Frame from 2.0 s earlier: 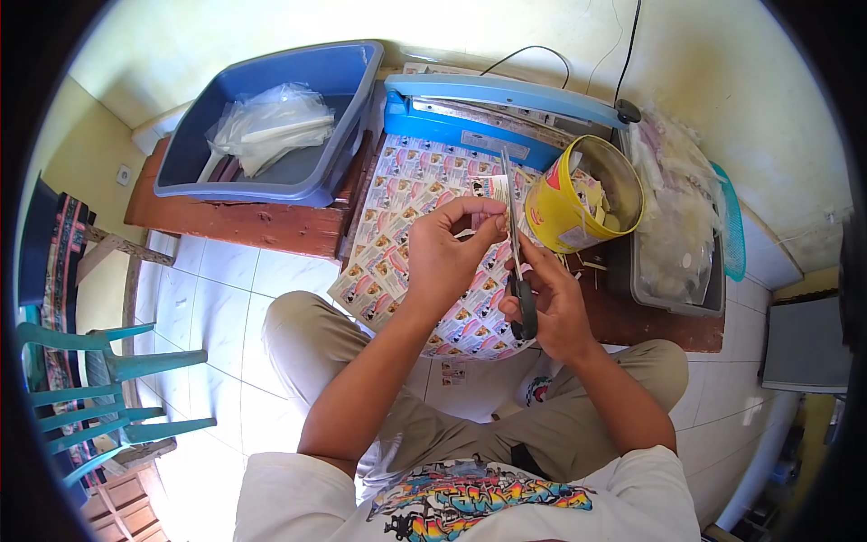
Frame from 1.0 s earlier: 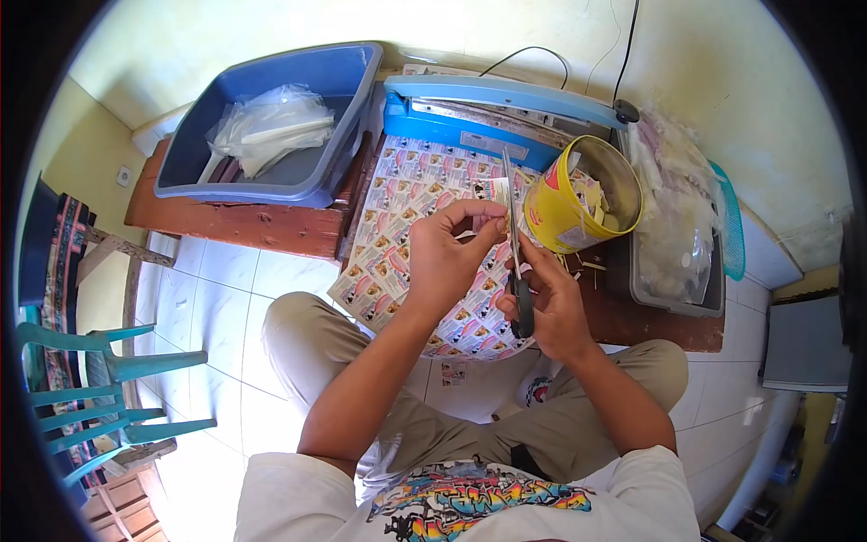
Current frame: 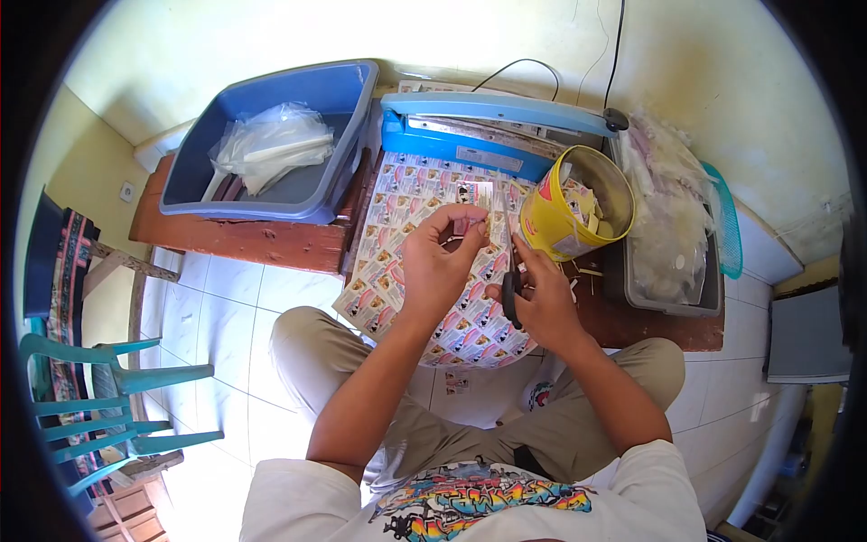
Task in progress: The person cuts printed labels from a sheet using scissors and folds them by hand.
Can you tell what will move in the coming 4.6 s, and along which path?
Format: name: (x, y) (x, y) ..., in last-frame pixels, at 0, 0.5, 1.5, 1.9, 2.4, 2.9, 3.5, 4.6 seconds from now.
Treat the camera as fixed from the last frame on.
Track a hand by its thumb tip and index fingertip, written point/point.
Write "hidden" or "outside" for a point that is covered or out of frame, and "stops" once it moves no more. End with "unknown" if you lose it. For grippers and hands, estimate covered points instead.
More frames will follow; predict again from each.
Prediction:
black-handled scissors: (512, 268) (500, 269) (510, 289) (510, 289) (510, 289) (510, 289) (510, 289) (502, 274)
small stack of printed labels: (474, 199) (484, 203) (529, 217) (574, 231) (597, 198) (598, 199) (593, 205) hidden
left hand: (481, 226)/(482, 213) (477, 228)/(484, 207) (519, 228)/(518, 197) (556, 237)/(571, 203) (573, 205)/(582, 173) (573, 220)/(586, 192) (573, 223)/(585, 202) (447, 276)/(448, 255)
right hand: (489, 296)/(515, 239) (502, 304)/(503, 255) (550, 266)/(543, 241) (591, 234)/(588, 210) (615, 198)/(618, 182) (613, 204)/(617, 187) (611, 212)/(620, 186) (497, 305)/(500, 271)

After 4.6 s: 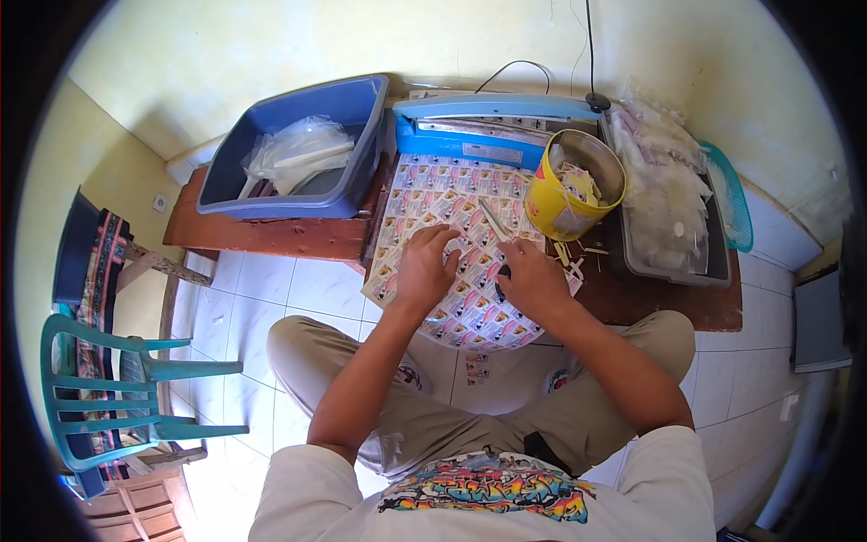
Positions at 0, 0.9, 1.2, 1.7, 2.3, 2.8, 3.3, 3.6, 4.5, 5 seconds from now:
black-handled scissors: (507, 249) (499, 236) (503, 231) (495, 251) (495, 258) (501, 254) stops
strip of stacked printed labels: (452, 224) (461, 233) (462, 221) (474, 210) (487, 197) (489, 208) (488, 209) (486, 205) (475, 203) (464, 193)
left hand: (457, 253)/(456, 233) (457, 259)/(451, 231) (457, 247)/(451, 221) (465, 235)/(457, 200) (478, 225)/(473, 185) (476, 237)/(477, 198) (475, 241)/(476, 203) (472, 236)/(468, 197) (463, 234)/(453, 193) (457, 224)/(443, 186)
right hand: (504, 277)/(505, 247) (508, 272)/(505, 224) (512, 266)/(509, 221) (506, 274)/(501, 236) (507, 267)/(502, 237) (508, 214)/(511, 197) (503, 208)/(504, 192) (505, 202)/(504, 188) (512, 207)/(513, 192) (503, 273)/(503, 235)

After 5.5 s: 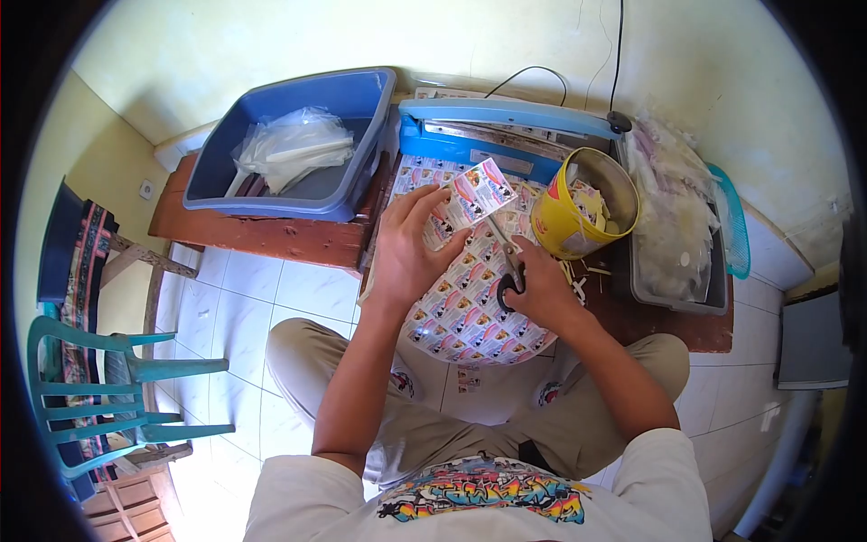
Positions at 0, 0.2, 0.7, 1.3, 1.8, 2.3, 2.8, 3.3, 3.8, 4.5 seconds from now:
black-handled scissors: (511, 259) (516, 264) (527, 283) (527, 275) stops
strip of stacked printed labels: (473, 198) (468, 192) (472, 192) (497, 213) (499, 212) (499, 213) (499, 213) (498, 213) (499, 214) hidden
left hand: (461, 232)/(446, 191) (459, 225)/(444, 187) (464, 224)/(450, 188) (482, 243)/(479, 206) (482, 244)/(480, 209) (484, 245)/(481, 210) (484, 244)/(481, 210) (483, 244)/(481, 211) (481, 245)/(475, 235) unknown
right hand: (511, 291)/(516, 237) (515, 304)/(523, 245) (513, 333)/(521, 259) (513, 316)/(520, 245) stops

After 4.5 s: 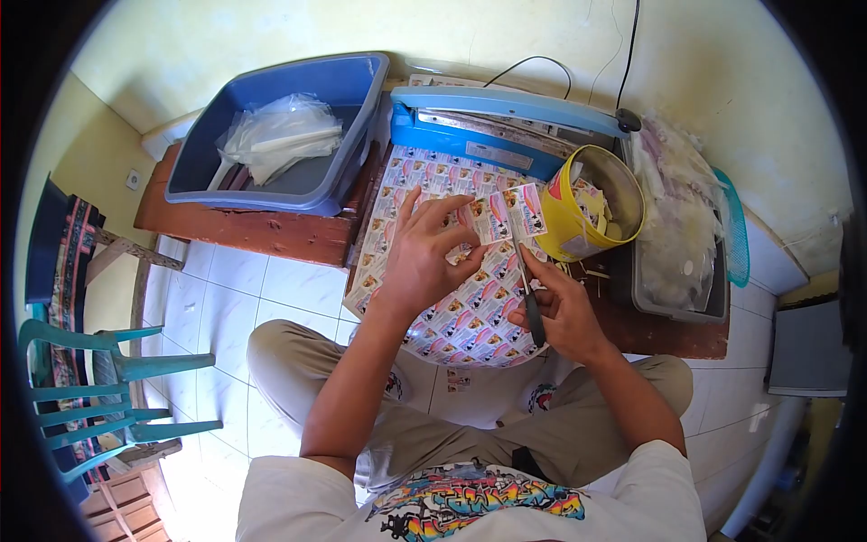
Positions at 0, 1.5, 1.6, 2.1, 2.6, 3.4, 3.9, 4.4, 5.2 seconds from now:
black-handled scissors: (524, 279) (524, 271) (524, 266) (518, 264) (514, 267) (511, 268) (500, 269) (493, 272) (502, 291)
strip of stacked printed labels: hidden (497, 210) (498, 207) (489, 208) (482, 213) (472, 214) (459, 225) (448, 233) (460, 229)
right hand: (506, 320)/(519, 245) (507, 312)/(519, 238) (506, 310)/(518, 236) (501, 305)/(513, 235) (500, 306)/(508, 237) (494, 300)/(505, 237) (504, 304)/(498, 253) (503, 304)/(493, 256) (509, 240)/(505, 230)

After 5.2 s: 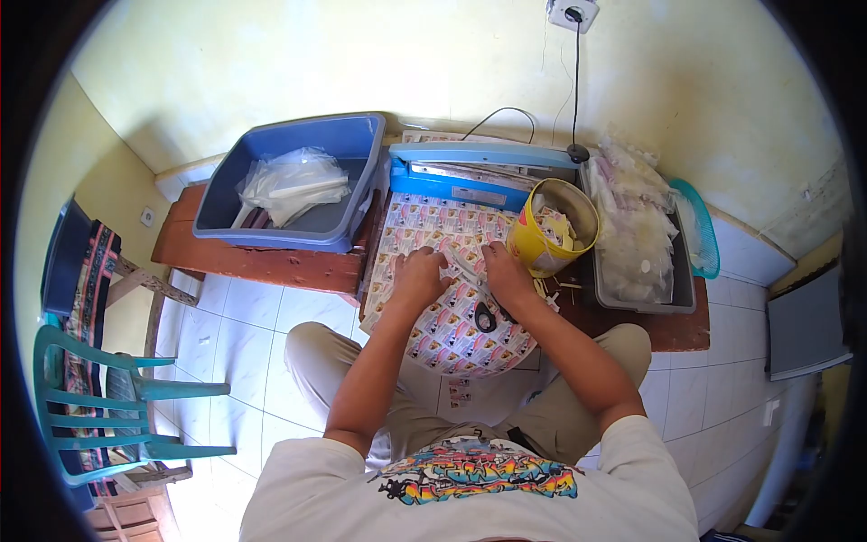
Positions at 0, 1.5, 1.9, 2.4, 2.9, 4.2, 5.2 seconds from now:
black-handled scissors: (485, 301) (485, 301) (485, 301) (485, 301) (485, 301) (484, 299) (496, 271)
strip of stacked printed labels: (451, 256) (464, 243) (467, 249) (467, 261) (473, 249) (473, 248) (461, 233)
left hand: (448, 281)/(440, 267) (457, 244)/(458, 235) (455, 245)/(462, 239) (452, 251)/(462, 245) (470, 257)/(470, 241) (473, 261)/(469, 244) (463, 242)/(460, 229)
right hand: (491, 263)/(488, 255) (488, 259)/(487, 246) (493, 248)/(492, 226) (487, 256)/(482, 235) (483, 251)/(483, 230) (489, 310)/(485, 275) (484, 299)/(490, 252)

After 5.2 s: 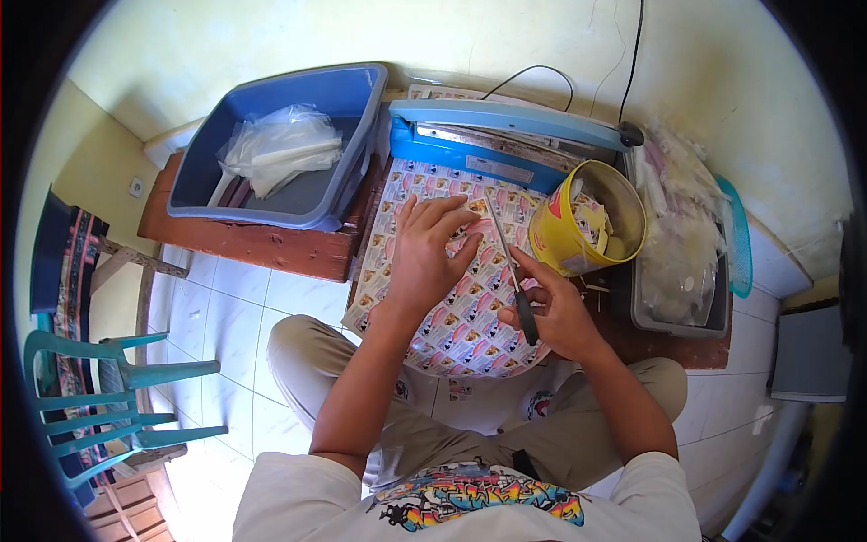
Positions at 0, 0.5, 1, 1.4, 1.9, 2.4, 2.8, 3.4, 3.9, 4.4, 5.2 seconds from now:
strip of stacked printed labels: (474, 225) (482, 231) (485, 232) (483, 233) (484, 233) (489, 236) stops
left hand: (475, 236)/(472, 219) (478, 242)/(478, 221) (481, 245)/(483, 225) (479, 245)/(483, 227) (480, 244)/(483, 229) (483, 247)/(483, 239) (483, 248)/(483, 238) (486, 253)/(483, 246) unknown
right hand: (497, 319)/(510, 251) (500, 323)/(509, 248) (500, 320)/(510, 250) (498, 322)/(509, 251) (499, 323)/(509, 252) (500, 321)/(512, 252) (500, 322)/(511, 252) (501, 320)/(513, 253) (501, 320)/(514, 251) (500, 319)/(514, 251) (515, 330)/(512, 275)

